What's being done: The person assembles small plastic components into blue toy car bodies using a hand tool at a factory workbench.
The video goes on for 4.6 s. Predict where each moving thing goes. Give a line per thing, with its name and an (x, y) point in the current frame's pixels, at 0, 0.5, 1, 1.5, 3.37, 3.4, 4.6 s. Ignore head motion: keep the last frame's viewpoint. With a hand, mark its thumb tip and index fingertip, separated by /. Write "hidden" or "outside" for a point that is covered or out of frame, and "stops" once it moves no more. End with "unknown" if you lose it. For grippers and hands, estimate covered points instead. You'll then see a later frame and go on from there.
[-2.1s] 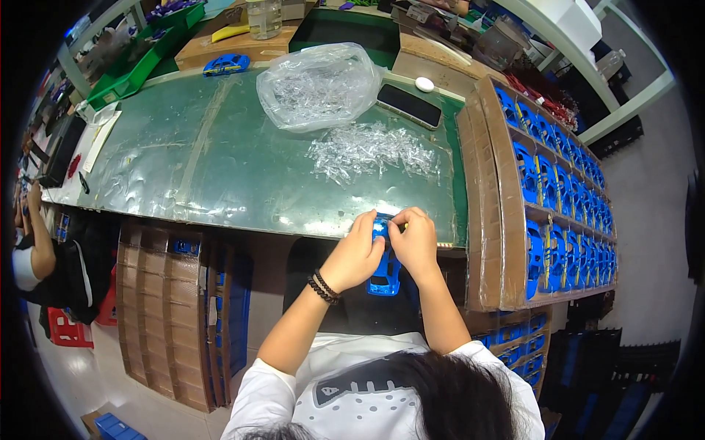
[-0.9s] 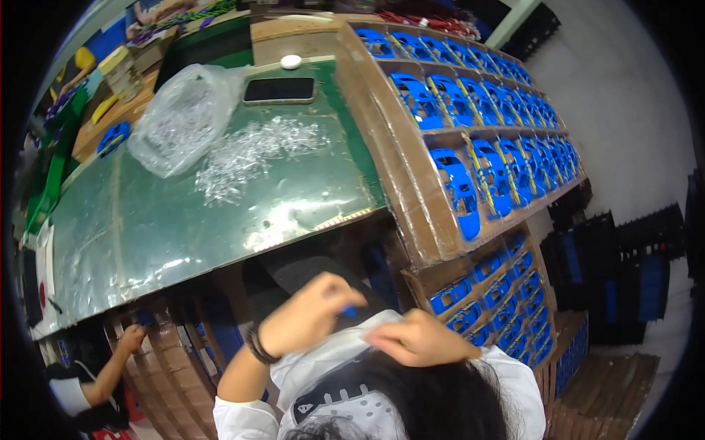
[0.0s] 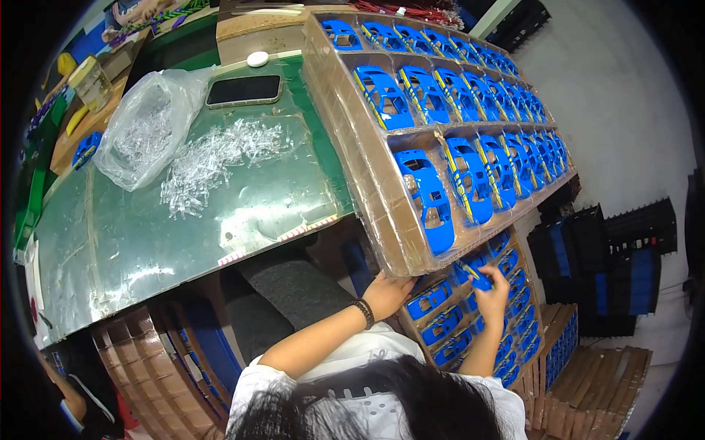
blue toy car body: (475, 275) (287, 318) (243, 307) (267, 285) (368, 350) (377, 347) hidden
small yellow-handled tool: hidden (328, 289) hidden hidden (404, 342) (403, 341) hidden
left hand: (410, 295)/(419, 276) (267, 328)/(290, 292) (233, 308)/(231, 280) (259, 288)/(230, 248) (358, 360)/(360, 359) (367, 363)/(368, 360) (330, 255)/(327, 249)
right hand: (469, 278)/(480, 270) (294, 303)/(296, 286) (247, 166)/(255, 164) (251, 248)/(255, 242) (384, 369)/(368, 336) (394, 373)/(380, 339) (490, 241)/(500, 233)

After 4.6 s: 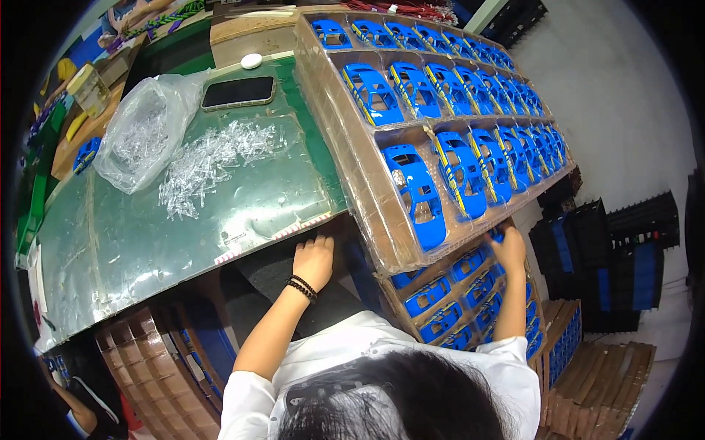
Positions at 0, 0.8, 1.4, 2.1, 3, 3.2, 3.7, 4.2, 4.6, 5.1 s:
blue toy car body: (497, 236) (238, 342) (270, 279) (242, 273) (265, 269) (268, 266) (269, 260) (271, 258) (262, 273) (463, 265)
small yellow-handled tool: hidden hidden (274, 235) (299, 259) hidden hidden hidden (259, 209) (279, 232) hidden
left hand: (329, 253)/(325, 247) (212, 339)/(215, 309) (250, 268)/(230, 242) (247, 276)/(210, 289) (292, 274)/(243, 291) (291, 274)/(249, 288) (237, 231)/(238, 215) (238, 232)/(241, 217) (239, 251)/(238, 245) (412, 325)/(419, 313)
right hand: (489, 237)/(499, 229) (245, 235)/(248, 225) (252, 245)/(256, 240) (283, 242)/(286, 241) (272, 237)/(278, 233) (268, 232)/(276, 227) (256, 223)/(261, 220) (256, 221)/(256, 211) (247, 245)/(268, 239) (447, 282)/(461, 268)

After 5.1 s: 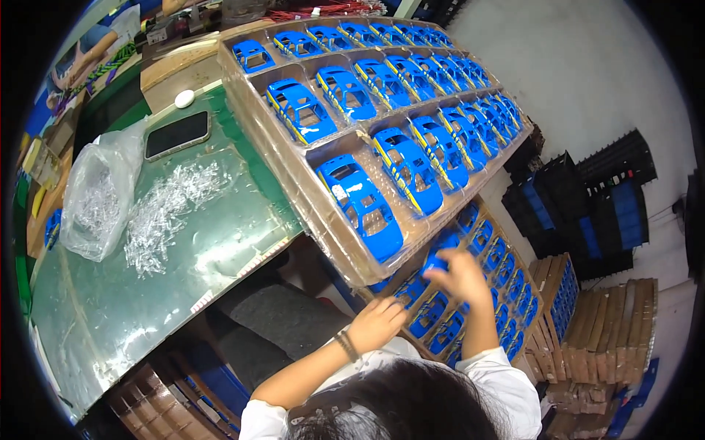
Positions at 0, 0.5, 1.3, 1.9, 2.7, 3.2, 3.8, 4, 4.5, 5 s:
blue toy car body: hidden hidden (213, 367) (241, 272) (247, 276) (242, 278) (238, 277) (238, 278) (238, 277) (325, 343)
small yellow-handled tool: hidden hidden (212, 188) (231, 228) (224, 238) (232, 260) (251, 280) (248, 281) (246, 277) (364, 346)
left hand: (401, 326)/(406, 313) (422, 336)/(422, 310) (174, 380)/(175, 365) (207, 259)/(202, 242) (208, 260)/(204, 253) (207, 268)/(204, 259) (208, 267)/(203, 257) (208, 268)/(205, 257) (208, 265)/(205, 256) (308, 350)/(320, 334)
right hand: (427, 277)/(438, 260) (450, 219)/(449, 213) (206, 202)/(207, 194) (217, 251)/(221, 246) (215, 246)/(223, 241) (225, 242)/(233, 251) (235, 277)/(234, 279) (232, 275)/(231, 277) (229, 272)/(228, 275) (339, 362)/(328, 342)

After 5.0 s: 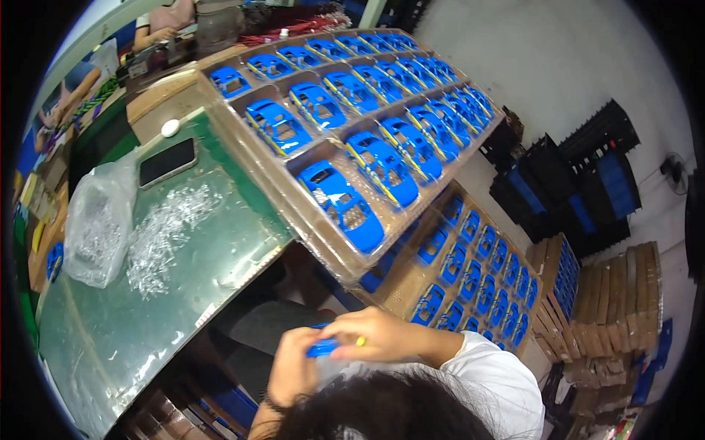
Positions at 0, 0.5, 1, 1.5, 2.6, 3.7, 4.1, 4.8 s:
blue toy car body: (323, 344) (407, 300) hidden hidden hidden hidden hidden hidden
blue toy car body: hidden hidden (432, 266) (218, 381) (249, 335) (230, 320) (230, 324) (239, 317)
small yellow-handled tool: (360, 341) (416, 305) (446, 270) (200, 247) (207, 217) (232, 285) (229, 291) (225, 284)
left hand: (309, 355)/(317, 336) (395, 319)/(401, 304) (399, 322)/(394, 291) (200, 387)/(198, 366) (236, 335)/(211, 317) (229, 317)/(217, 310) (219, 322)/(216, 314) (222, 316)/(194, 301)
right hand: (338, 359)/(324, 341) (400, 314)/(406, 302) (421, 282)/(431, 259) (189, 259)/(191, 249) (205, 232)/(207, 223) (219, 303)/(227, 298) (222, 307)/(222, 300) (216, 293)/(222, 287)

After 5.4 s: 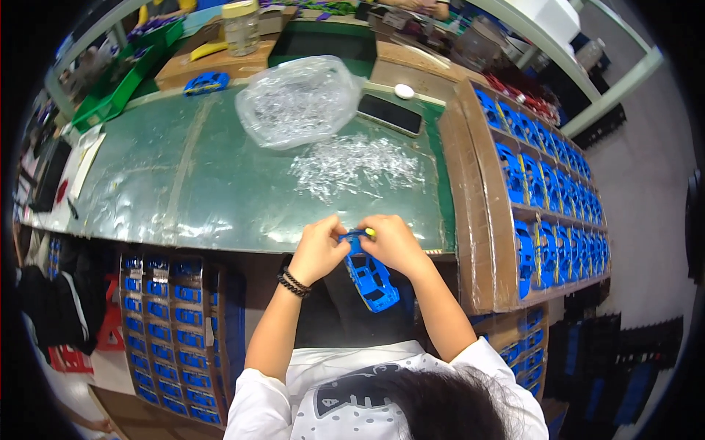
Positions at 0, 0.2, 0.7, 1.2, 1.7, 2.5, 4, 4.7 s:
blue toy car body: (369, 274) (366, 274) (370, 310) (498, 342) hidden hidden hidden hidden
blue toy car body: hidden hidden hidden hidden (530, 321) (528, 328) (378, 285) (379, 281)
small yellow-handled tool: (369, 232) (368, 231) (398, 304) (497, 357) (523, 327) (547, 380) (400, 251) (393, 240)
left hand: (344, 241)/(338, 236) (341, 239)/(336, 235) (361, 308)/(357, 316) (430, 373)/(439, 369) (431, 362)/(437, 357) (443, 339)/(453, 298) (373, 280)/(361, 248) (368, 278)/(362, 246)
right hand: (363, 238)/(365, 229) (360, 238)/(359, 226) (370, 320)/(373, 299) (482, 355)/(495, 345) (523, 324)/(524, 321) (516, 380)/(527, 356) (383, 251)/(388, 248) (379, 247)/(384, 239)

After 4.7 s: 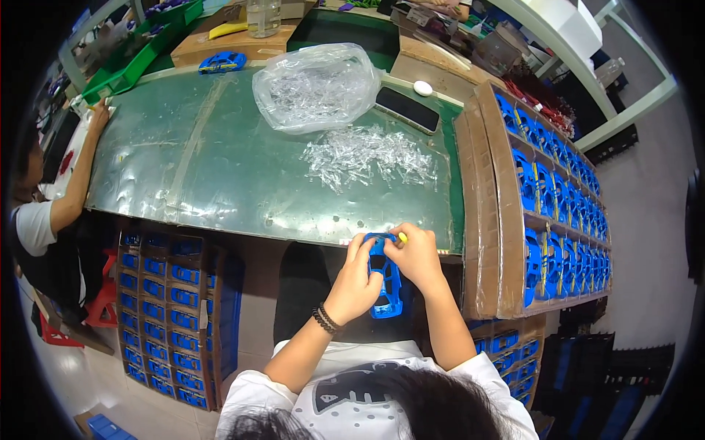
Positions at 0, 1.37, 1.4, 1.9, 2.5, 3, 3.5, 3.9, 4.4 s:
blue toy car body: hidden (529, 348) (528, 350) (576, 349) (327, 317) (358, 298) (385, 282) stops
small yellow-handled tool: (402, 236) (525, 352) (525, 356) (590, 378) (415, 186) (418, 211) (396, 248) (393, 246) (387, 235)
left hand: (373, 273)/(371, 240) (396, 316)/(407, 311) (395, 316)/(406, 311) (413, 330)/(424, 319) (324, 311)/(313, 274) (352, 291)/(338, 252) (379, 272)/(366, 241) (378, 272)/(374, 247) (377, 269)/(373, 241)
right hand: (388, 242)/(393, 235) (521, 346)/(524, 346) (523, 351)/(525, 352) (589, 371)/(589, 362) (394, 187)/(405, 185) (402, 211)/(401, 207) (390, 251)/(388, 238) (397, 247)/(396, 237) (389, 242)/(389, 230)

